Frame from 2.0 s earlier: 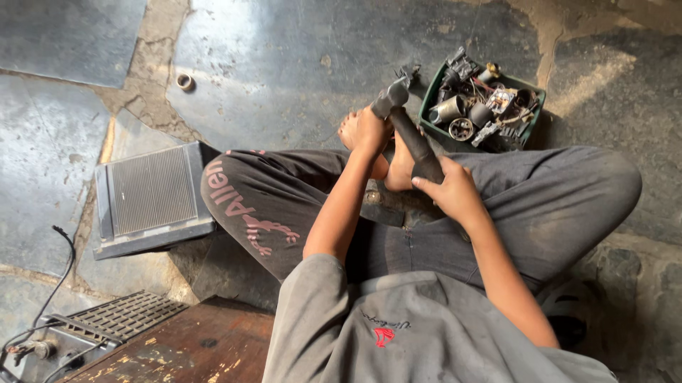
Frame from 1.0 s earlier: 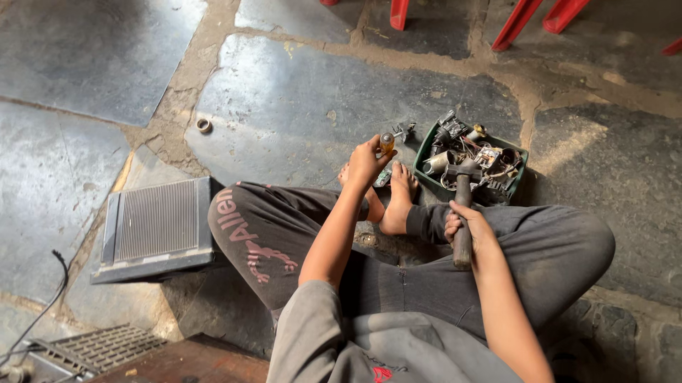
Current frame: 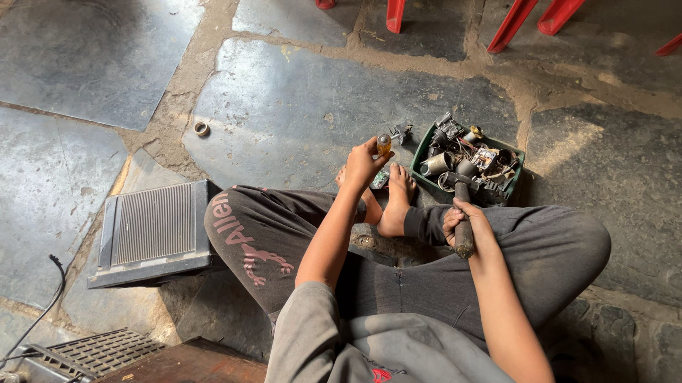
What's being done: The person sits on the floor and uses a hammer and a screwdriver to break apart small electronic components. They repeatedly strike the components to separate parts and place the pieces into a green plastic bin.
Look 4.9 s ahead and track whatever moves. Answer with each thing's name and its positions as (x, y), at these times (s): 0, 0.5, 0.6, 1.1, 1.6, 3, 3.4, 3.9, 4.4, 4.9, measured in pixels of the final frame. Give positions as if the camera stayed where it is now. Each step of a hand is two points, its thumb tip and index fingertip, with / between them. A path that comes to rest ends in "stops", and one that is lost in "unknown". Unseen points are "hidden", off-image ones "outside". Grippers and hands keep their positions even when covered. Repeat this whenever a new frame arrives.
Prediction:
hammer with dark handle: (462, 204) (464, 200) (464, 200) (466, 198) (464, 199) (463, 201) (500, 132) (426, 158) (441, 148) (431, 160)
right hand: (456, 198)/(459, 208) (457, 197)/(460, 207) (457, 197)/(459, 208) (460, 195)/(462, 205) (457, 196)/(460, 207) (454, 199)/(458, 209) (472, 169)/(481, 174) (440, 185)/(448, 177) (442, 186)/(447, 180) (435, 190)/(446, 178)

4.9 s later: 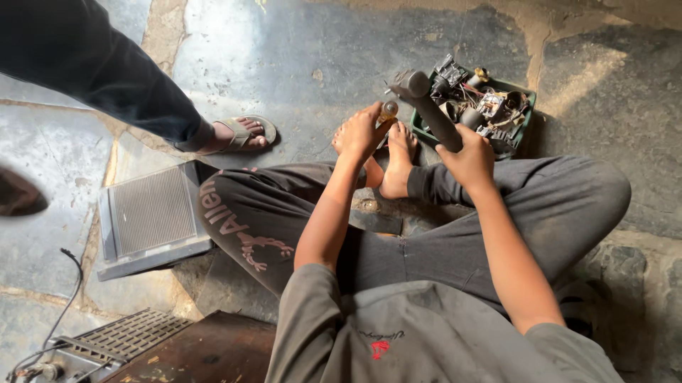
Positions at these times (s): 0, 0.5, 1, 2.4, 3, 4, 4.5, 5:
hammer with dark handle: (432, 113) (442, 109) (434, 115) (446, 129) (459, 123) (454, 124) stops
screwdriver with amber handle: (387, 114) (376, 102) (389, 103) (378, 100) (378, 96) (379, 96) (379, 93) (379, 90)
left hand: (391, 119)/(380, 111) (389, 107)/(378, 99) (395, 112)/(382, 103) (388, 107)/(375, 100) (388, 104)/(374, 99) (389, 103)/(374, 100) (386, 97)/(373, 93) (388, 97)/(375, 93)
right hand: (438, 146)/(449, 131) (432, 147)/(438, 138) (424, 153)/(435, 151) (430, 153)/(439, 154) (440, 147)/(449, 148) stops

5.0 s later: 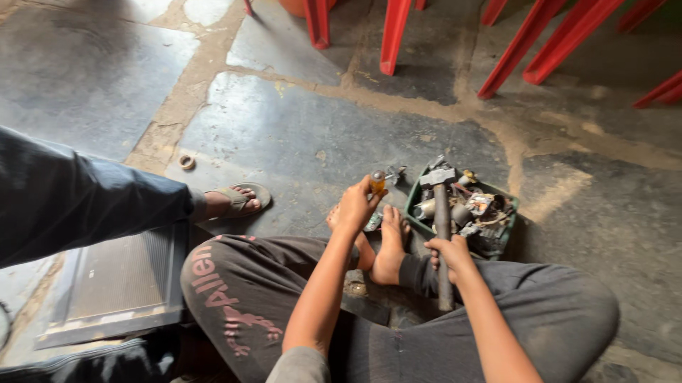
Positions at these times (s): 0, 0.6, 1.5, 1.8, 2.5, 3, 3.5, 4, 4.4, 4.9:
hammer with dark handle: (441, 221) (416, 203) (405, 213) (396, 200) (414, 203) (412, 199) (419, 199) (404, 198) (415, 189) (405, 199)
screwdriver with amber handle: (377, 184) (381, 190) hidden hidden (376, 183) (360, 181) (369, 185) (374, 183) (366, 180) (369, 178)
left hand: (385, 191)/(373, 187) (389, 194)/(378, 188) (380, 195)/(373, 191) (377, 191)/(371, 187) (381, 191)/(373, 183) (371, 186)/(363, 180) (377, 189)/(365, 184) (378, 191)/(366, 186) (374, 186)/(362, 181) (373, 183)/(365, 178)
right hand: (429, 244)/(435, 246) (418, 234)/(428, 225) (410, 232)/(422, 214) (407, 230)/(413, 215) (412, 231)/(421, 219) (410, 224)/(420, 212) (414, 227)/(423, 218) (405, 224)/(414, 216) (410, 218)/(423, 210) (408, 233)/(421, 218)

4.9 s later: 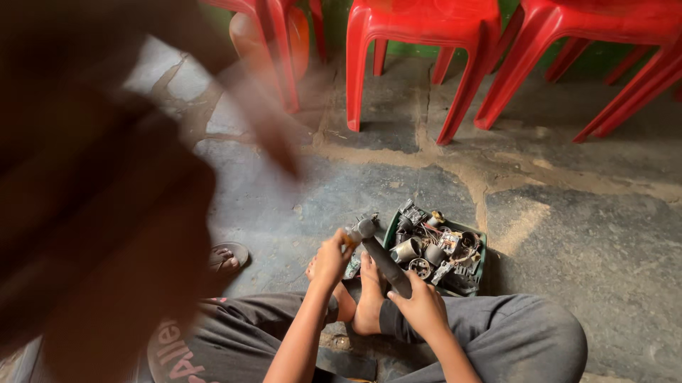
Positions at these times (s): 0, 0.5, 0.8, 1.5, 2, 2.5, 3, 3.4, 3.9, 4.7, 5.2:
hammer with dark handle: (384, 260) (376, 260) (390, 253) (404, 265) (378, 257) (373, 259) (391, 254) (398, 238) (370, 270) (391, 257) (395, 271)
screwdriver with amber handle: (348, 240) (337, 233) (342, 234) (342, 237) (338, 235) (349, 247) (357, 238) (351, 235) (350, 244) (350, 231) (362, 235)
left hand: (353, 244)/(345, 240) (344, 240)/(335, 234) (352, 242)/(340, 237) (349, 243)/(340, 236) (349, 242)/(340, 233) (356, 246)/(348, 239) (363, 250)/(352, 241) (359, 245)/(347, 236) (359, 246)/(351, 235) (358, 234)/(347, 221) (372, 239)/(363, 226)
right hand: (390, 295)/(401, 277) (383, 296)/(394, 278) (387, 290)/(398, 274) (390, 285)/(400, 285) (383, 296)/(392, 272) (378, 296)/(391, 279) (385, 288)/(401, 276) (388, 282)/(400, 272) (364, 309)/(368, 279) (380, 297)/(391, 285) (410, 293)/(392, 306)

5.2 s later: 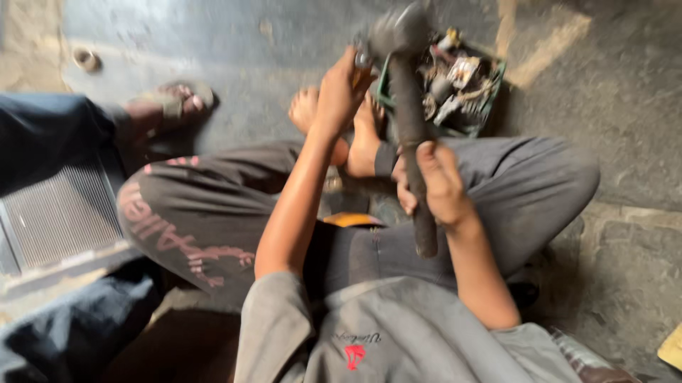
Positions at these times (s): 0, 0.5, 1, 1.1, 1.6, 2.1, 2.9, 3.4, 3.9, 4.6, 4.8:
hammer with dark handle: (410, 119) (408, 123) (415, 127) (415, 127) (411, 129) (409, 132) (402, 130) (406, 131) stops
right hand: (428, 145)/(401, 157) (392, 155)/(400, 151) (394, 154)/(405, 150) (394, 154)/(405, 150) (392, 157)/(402, 156) (390, 157)/(399, 156) (412, 136)/(391, 152) (391, 150)/(396, 152) (389, 164)/(397, 157) stops

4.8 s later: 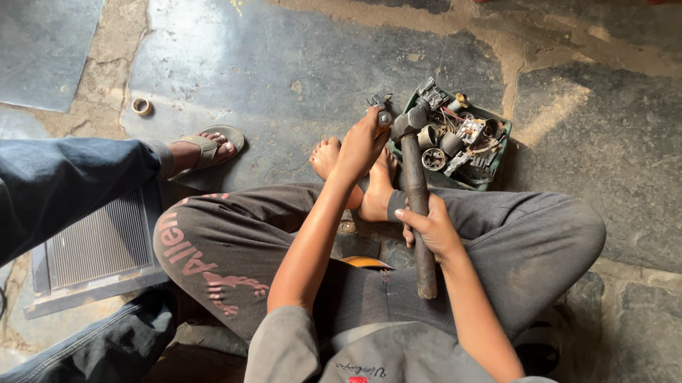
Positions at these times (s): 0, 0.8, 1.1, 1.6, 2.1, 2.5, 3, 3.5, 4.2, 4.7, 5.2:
hammer with dark handle: (416, 186) (413, 188) (411, 187) (410, 183) (412, 187) (423, 173) (473, 148) (467, 138) (432, 152) (424, 158) (426, 115)
screwdriver with amber handle: (383, 121) (380, 124) (378, 123) (379, 122) (377, 126) (384, 126) (391, 129) (380, 126) (365, 119) (372, 127) (370, 130)
left hand: (388, 131)/(381, 111) (385, 131)/(379, 114) (383, 131)/(378, 113) (383, 130)/(377, 115) (383, 132)/(378, 117) (393, 135)/(384, 119) (400, 139)/(391, 125) (390, 134)/(384, 119) (380, 124)/(365, 115) (379, 133)/(371, 118) (380, 135)/(371, 125)
right hand: (399, 212)/(407, 206) (396, 212)/(405, 206) (394, 210)/(403, 207) (394, 209)/(404, 205) (395, 212)/(404, 207) (418, 197)/(411, 198) (439, 201)/(449, 188) (451, 201)/(450, 179) (424, 193)/(431, 176) (432, 196)/(439, 181) (424, 151)/(434, 137)

